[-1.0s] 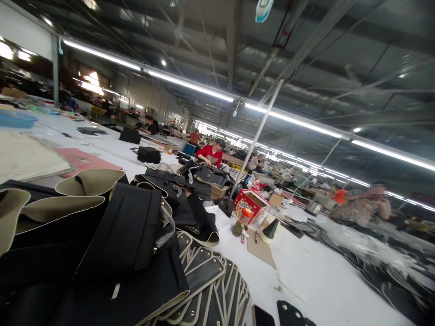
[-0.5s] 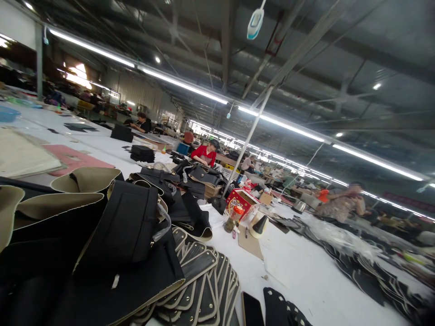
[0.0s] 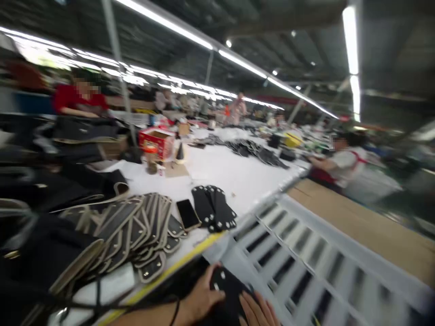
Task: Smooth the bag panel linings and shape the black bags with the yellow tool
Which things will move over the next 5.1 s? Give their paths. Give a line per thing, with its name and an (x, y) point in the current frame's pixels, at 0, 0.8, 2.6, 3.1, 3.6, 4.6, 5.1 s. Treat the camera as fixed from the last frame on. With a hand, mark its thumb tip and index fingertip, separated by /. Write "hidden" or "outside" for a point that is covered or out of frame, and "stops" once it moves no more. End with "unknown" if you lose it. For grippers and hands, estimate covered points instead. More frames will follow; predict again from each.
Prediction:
black bag with studded base: (230, 294) (252, 323) (250, 323) outside outside (226, 301) (232, 307)
left hand: (222, 294)/(224, 267) outside outside outside/(242, 307) (224, 272)/(225, 271) (218, 294)/(223, 266) (212, 304)/(223, 265)
right hand: (243, 316)/(238, 296) outside unknown

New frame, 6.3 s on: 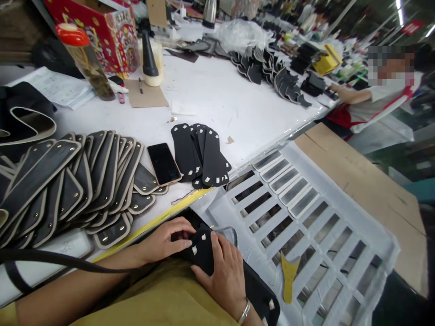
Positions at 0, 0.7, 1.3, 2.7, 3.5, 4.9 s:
black bag with studded base: (219, 264) (220, 261) (216, 263) (221, 275) (232, 283) (243, 296)
left hand: (191, 244)/(195, 235) (195, 250)/(203, 226) stops
right hand: (197, 265)/(212, 234) (197, 258)/(214, 231) (210, 240)/(211, 236) (190, 256)/(205, 230) outside/(279, 306) outside/(276, 307)

